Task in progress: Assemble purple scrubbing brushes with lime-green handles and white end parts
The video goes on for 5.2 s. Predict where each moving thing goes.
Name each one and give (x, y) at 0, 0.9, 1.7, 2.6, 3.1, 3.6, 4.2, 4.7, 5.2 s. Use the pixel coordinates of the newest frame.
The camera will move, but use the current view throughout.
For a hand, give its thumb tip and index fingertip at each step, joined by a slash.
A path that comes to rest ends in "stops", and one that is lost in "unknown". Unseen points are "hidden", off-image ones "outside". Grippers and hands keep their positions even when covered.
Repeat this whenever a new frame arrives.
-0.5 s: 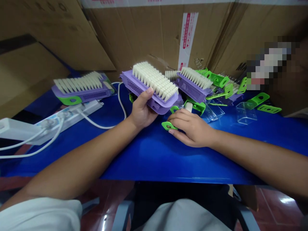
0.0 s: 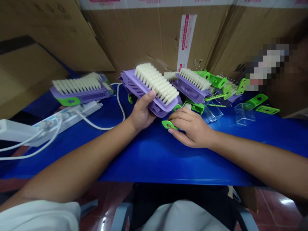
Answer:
lime-green U-shaped handle: (171, 123) (174, 119) (174, 117) (176, 118) (176, 115) (190, 105) (184, 106) (182, 107) (186, 94)
left hand: (154, 83)/(163, 84) (175, 115)/(170, 97) (170, 106)/(171, 92) (170, 111)/(170, 93) (169, 107)/(169, 86) (170, 108)/(168, 86) (169, 106)/(167, 84) (169, 112)/(169, 93) (165, 124)/(169, 101)
right hand: (168, 130)/(168, 130) (171, 125)/(171, 126) (172, 125)/(171, 124) (172, 127)/(169, 122) (170, 124)/(172, 116) (176, 111)/(183, 101) (174, 115)/(177, 104) (175, 115)/(178, 103) (178, 112)/(195, 76)

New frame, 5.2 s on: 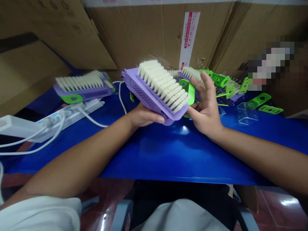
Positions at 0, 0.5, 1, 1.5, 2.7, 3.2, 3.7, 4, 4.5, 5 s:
purple scrubbing brush with white bristles: (158, 90) (162, 98) (154, 86) (155, 87) (158, 90) (152, 84) (156, 87) (157, 87) (157, 88) (158, 90)
lime-green U-shaped handle: (189, 92) (190, 99) (190, 104) (189, 108) (188, 110) (186, 111) (187, 109) (187, 109) (188, 110) (188, 111)
left hand: (167, 121)/(171, 100) (162, 132)/(173, 111) (171, 116)/(170, 96) (171, 116)/(171, 95) (173, 123)/(172, 99) (171, 114)/(168, 96) (172, 113)/(169, 94) (173, 115)/(171, 95) (173, 121)/(173, 96) (172, 121)/(174, 101)
right hand: (180, 110)/(197, 75) (178, 119)/(176, 92) (177, 123)/(181, 92) (174, 127)/(179, 93) (171, 129)/(178, 93) (170, 123)/(183, 101) (170, 123)/(186, 103) (170, 122)/(186, 102) (170, 124)/(187, 101) (170, 130)/(185, 99)

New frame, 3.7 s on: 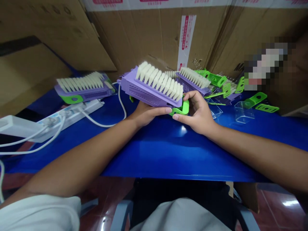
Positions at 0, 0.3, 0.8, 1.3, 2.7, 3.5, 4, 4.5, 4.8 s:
left hand: (170, 112)/(167, 94) (171, 114)/(169, 95) (171, 120)/(171, 95) (170, 120)/(172, 100) stops
right hand: (168, 121)/(184, 102) (168, 121)/(184, 101) (168, 122)/(185, 100) (168, 128)/(183, 99) (168, 132)/(182, 99) (168, 132)/(182, 99) (168, 132)/(181, 99) (167, 132)/(180, 99) (168, 128)/(180, 98)

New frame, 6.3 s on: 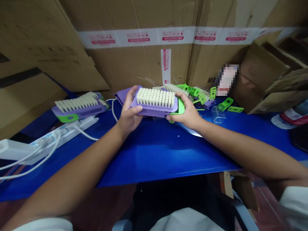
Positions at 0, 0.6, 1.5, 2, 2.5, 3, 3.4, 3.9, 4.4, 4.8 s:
purple scrubbing brush with white bristles: (155, 101) (165, 107) (167, 111) (167, 112) (167, 116) (169, 114) (168, 113) stops
lime-green U-shaped handle: (180, 107) (192, 107) (194, 109) (192, 111) (191, 115) (193, 113) (194, 111) (194, 111) (196, 109) (197, 109)
left hand: (142, 108)/(140, 89) (162, 123)/(151, 100) (162, 131)/(153, 105) (161, 132)/(155, 107) (161, 134)/(159, 109) (162, 134)/(160, 106) (162, 133)/(158, 105) (162, 133)/(158, 104) (162, 135)/(158, 103) (162, 136)/(158, 103)
right hand: (164, 119)/(170, 96) (177, 123)/(179, 97) (178, 130)/(180, 99) (177, 131)/(178, 101) (176, 133)/(175, 104) (177, 130)/(178, 103) (178, 129)/(180, 100) (176, 131)/(180, 100) (178, 132)/(182, 99) (179, 132)/(182, 98)

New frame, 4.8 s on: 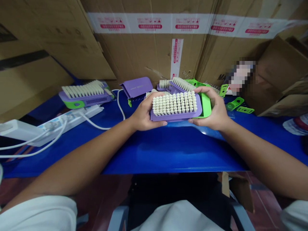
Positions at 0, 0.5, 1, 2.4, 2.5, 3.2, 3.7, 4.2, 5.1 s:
purple scrubbing brush with white bristles: (176, 106) (176, 107) (176, 110) (179, 108) (177, 108) (179, 108) (179, 108) (178, 104) (176, 114)
lime-green U-shaped handle: (206, 105) (207, 105) (202, 110) hidden hidden (193, 121) (195, 119) (196, 117) (200, 116)
right hand: (185, 128)/(190, 94) (186, 128)/(190, 95) (184, 134)/(184, 100) (180, 130)/(184, 99) (179, 129)/(185, 98) (177, 127)/(186, 97) (180, 128)/(185, 98) (180, 124)/(186, 92) (182, 134)/(180, 102)

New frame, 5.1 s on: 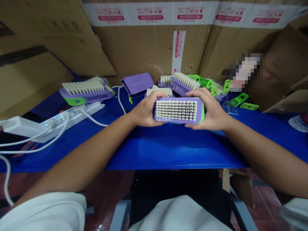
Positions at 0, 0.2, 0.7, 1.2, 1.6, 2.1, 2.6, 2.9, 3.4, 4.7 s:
purple scrubbing brush with white bristles: (178, 110) (177, 113) (175, 108) (176, 107) (176, 102) (176, 101) (176, 104) stops
lime-green U-shaped handle: (203, 112) (203, 114) (204, 108) (206, 106) (205, 103) (204, 101) (205, 104) stops
left hand: (165, 123)/(167, 98) (163, 124)/(167, 101) (164, 120)/(164, 96) (166, 121)/(163, 96) (166, 122)/(160, 92) (167, 121)/(160, 92) (167, 123)/(160, 95) (167, 123)/(161, 95) (167, 122)/(160, 94) (168, 123)/(169, 96)
right hand: (183, 131)/(182, 98) (187, 134)/(182, 104) (188, 128)/(186, 97) (190, 128)/(188, 95) (189, 127)/(189, 91) (187, 122)/(188, 90) (186, 129)/(190, 91) (186, 127)/(190, 91) (187, 126)/(192, 91) (187, 129)/(189, 89)

